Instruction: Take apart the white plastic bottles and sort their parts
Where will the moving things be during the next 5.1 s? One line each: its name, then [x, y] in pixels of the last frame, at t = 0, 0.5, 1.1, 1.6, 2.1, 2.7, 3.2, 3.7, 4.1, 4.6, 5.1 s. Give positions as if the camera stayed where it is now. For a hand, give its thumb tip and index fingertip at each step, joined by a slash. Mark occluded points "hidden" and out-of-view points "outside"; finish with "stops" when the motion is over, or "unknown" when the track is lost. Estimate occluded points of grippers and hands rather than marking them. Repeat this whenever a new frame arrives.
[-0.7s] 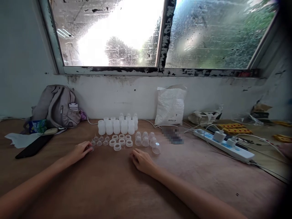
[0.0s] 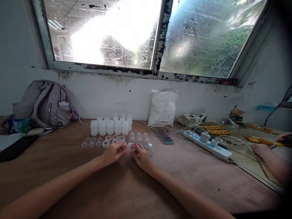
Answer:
white plastic screw ring: [130, 147] [133, 146] [133, 146] [128, 151] [127, 155] [129, 152] stops
left hand: [127, 152]/[127, 149] [130, 152]/[131, 150] [127, 151]/[127, 145] [128, 158]/[130, 148] [128, 163]/[130, 147] [129, 155]/[130, 149] [129, 150]/[129, 148] [129, 151]/[128, 148] [129, 154]/[130, 149] stops
right hand: [132, 151]/[131, 148] [135, 148]/[135, 144] [134, 148]/[134, 144] [130, 155]/[129, 147] [128, 159]/[126, 152] [132, 147]/[131, 150] [131, 148]/[131, 149] [131, 151]/[129, 148] [131, 151]/[129, 149] [131, 155]/[131, 150] [131, 154]/[131, 150]

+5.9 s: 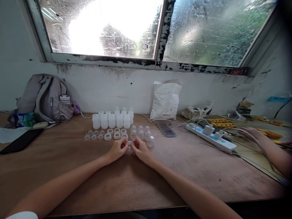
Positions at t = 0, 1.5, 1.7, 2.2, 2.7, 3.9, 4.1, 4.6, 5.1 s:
clear silicone nipple: [130, 144] [130, 146] [129, 146] [127, 147] [130, 145] [131, 144] [131, 144] [130, 142] [136, 136]
white plastic screw ring: [130, 144] [130, 146] [129, 146] [127, 147] [130, 145] [131, 145] [131, 145] [130, 142] [135, 137]
white plastic bottle: [109, 114] [109, 114] [109, 114] [109, 114] [109, 114] hidden hidden [120, 111] [128, 143]
left hand: [130, 144]/[129, 145] [128, 148]/[129, 145] [128, 148]/[129, 145] [127, 147]/[127, 144] [129, 150]/[134, 138] [109, 113]/[109, 113] [109, 111]/[108, 111] [117, 98]/[116, 99] [131, 144]/[127, 134]
right hand: [131, 143]/[131, 145] [132, 148]/[130, 145] [132, 148]/[130, 145] [130, 152]/[127, 147] [133, 149]/[127, 145] [136, 146]/[131, 143] [136, 146]/[132, 142] [130, 147]/[131, 136] [136, 136]/[137, 134]

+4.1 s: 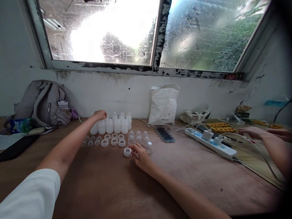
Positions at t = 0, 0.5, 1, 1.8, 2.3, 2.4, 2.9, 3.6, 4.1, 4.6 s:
clear silicone nipple: [128, 151] [127, 148] [133, 142] [131, 143] [131, 143] [131, 143] [131, 145] [131, 145] [132, 146] [132, 147]
white plastic screw ring: [128, 152] [127, 149] [132, 144] [129, 146] [129, 146] [129, 146] [129, 149] [129, 148] [130, 149] [130, 151]
white plastic bottle: hidden [115, 117] [123, 151] [122, 161] [122, 161] [121, 161] [122, 165] stops
left hand: [106, 116]/[106, 116] [113, 104]/[112, 105] [127, 151]/[124, 140] [128, 164]/[130, 162] [126, 165]/[130, 162] [125, 164]/[130, 163] [124, 168]/[130, 166] [127, 168]/[131, 163] [127, 170]/[131, 166] [127, 171]/[130, 167]
right hand: [133, 152]/[128, 149] [127, 154]/[128, 143] [133, 143]/[134, 140] [132, 147]/[129, 140] [133, 147]/[126, 141] [134, 148]/[126, 141] [132, 150]/[128, 145] [132, 147]/[129, 142] [131, 151]/[127, 145] [130, 152]/[128, 147]

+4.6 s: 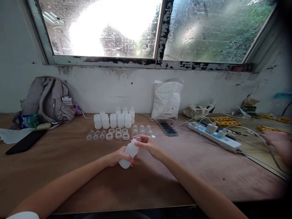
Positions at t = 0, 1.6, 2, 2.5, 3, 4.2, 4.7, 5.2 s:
clear silicone nipple: [137, 139] [139, 127] [135, 124] [134, 127] [139, 131] [149, 140] hidden hidden
white plastic screw ring: [135, 143] [138, 130] [135, 128] [133, 131] [137, 135] [146, 142] [147, 145] [145, 149]
white plastic bottle: [129, 156] [137, 137] [133, 134] [131, 141] [134, 142] [140, 146] [140, 149] [139, 151]
clear plastic bottle cap: [153, 138] hidden hidden [150, 141] [145, 123] [149, 140] [149, 144] [149, 147]
left hand: [132, 162]/[135, 158] [140, 148]/[139, 140] [139, 141]/[136, 135] [138, 144]/[134, 141] [140, 149]/[137, 142] [141, 154]/[138, 144] [140, 155]/[139, 147] [141, 158]/[139, 146]
right hand: [135, 144]/[133, 139] [134, 129]/[134, 125] [138, 123]/[137, 122] [149, 142]/[150, 137] [150, 124]/[149, 117] [148, 128]/[145, 137] [144, 130]/[140, 146] [146, 129]/[142, 146]

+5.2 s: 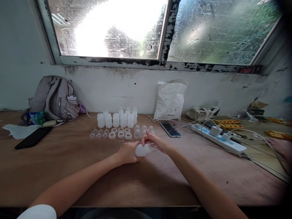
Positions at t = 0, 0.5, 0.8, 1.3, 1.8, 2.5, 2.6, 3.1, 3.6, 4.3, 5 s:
white plastic screw ring: [148, 148] [147, 149] [147, 148] [146, 148] [146, 149] [145, 147] [145, 146] [141, 133] [138, 131] [136, 131] hidden
white plastic bottle: [141, 150] [141, 151] [141, 150] [141, 150] [140, 150] [139, 159] [139, 158] [138, 140] [137, 138] [136, 140] [111, 103]
clear plastic bottle cap: [152, 147] [151, 148] [151, 147] [150, 147] [150, 149] [146, 143] [146, 142] [141, 130] [138, 127] [137, 128] hidden
left hand: [143, 158]/[141, 146] [142, 158]/[141, 147] [142, 157]/[140, 146] [142, 156]/[139, 147] [141, 154]/[138, 146] [148, 161]/[147, 161] [148, 161]/[147, 160] [144, 146]/[140, 138] [140, 150]/[136, 142] [142, 131]/[139, 127] [113, 96]/[112, 94]
right hand: [149, 129]/[145, 146] [145, 132]/[144, 147] [143, 132]/[144, 147] [142, 130]/[143, 146] [140, 134]/[139, 141] [143, 134]/[144, 140] [142, 133]/[144, 139] [139, 127]/[140, 128] [137, 146]/[138, 140] [136, 147]/[137, 139] [144, 135]/[144, 131]

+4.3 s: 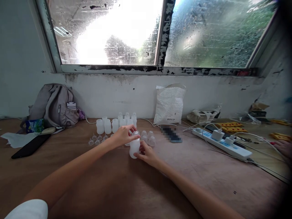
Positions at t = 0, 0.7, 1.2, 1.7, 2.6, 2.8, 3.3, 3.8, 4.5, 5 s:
white plastic bottle: [135, 148] [110, 110] [115, 118] stops
clear plastic bottle cap: [136, 134] hidden hidden hidden [113, 115] stops
white plastic screw ring: [128, 142] [128, 142] [128, 142] [128, 142] [127, 143] [130, 143] [133, 145] [131, 154] [132, 151] [131, 150]
clear silicone nipple: [104, 142] [104, 142] [104, 142] [104, 142] [118, 145] [122, 146] [129, 155] [127, 157] [131, 152] [130, 151]
left hand: [141, 137]/[138, 133] [112, 102]/[111, 100] [115, 114]/[114, 112] unknown
right hand: [135, 155]/[136, 146] [143, 142]/[144, 137] [141, 144]/[140, 141] [140, 145]/[139, 143] [129, 147]/[129, 143] [129, 144]/[130, 144] [133, 147]/[134, 143] [130, 157]/[128, 153] [134, 145]/[134, 147] [134, 144]/[135, 148]

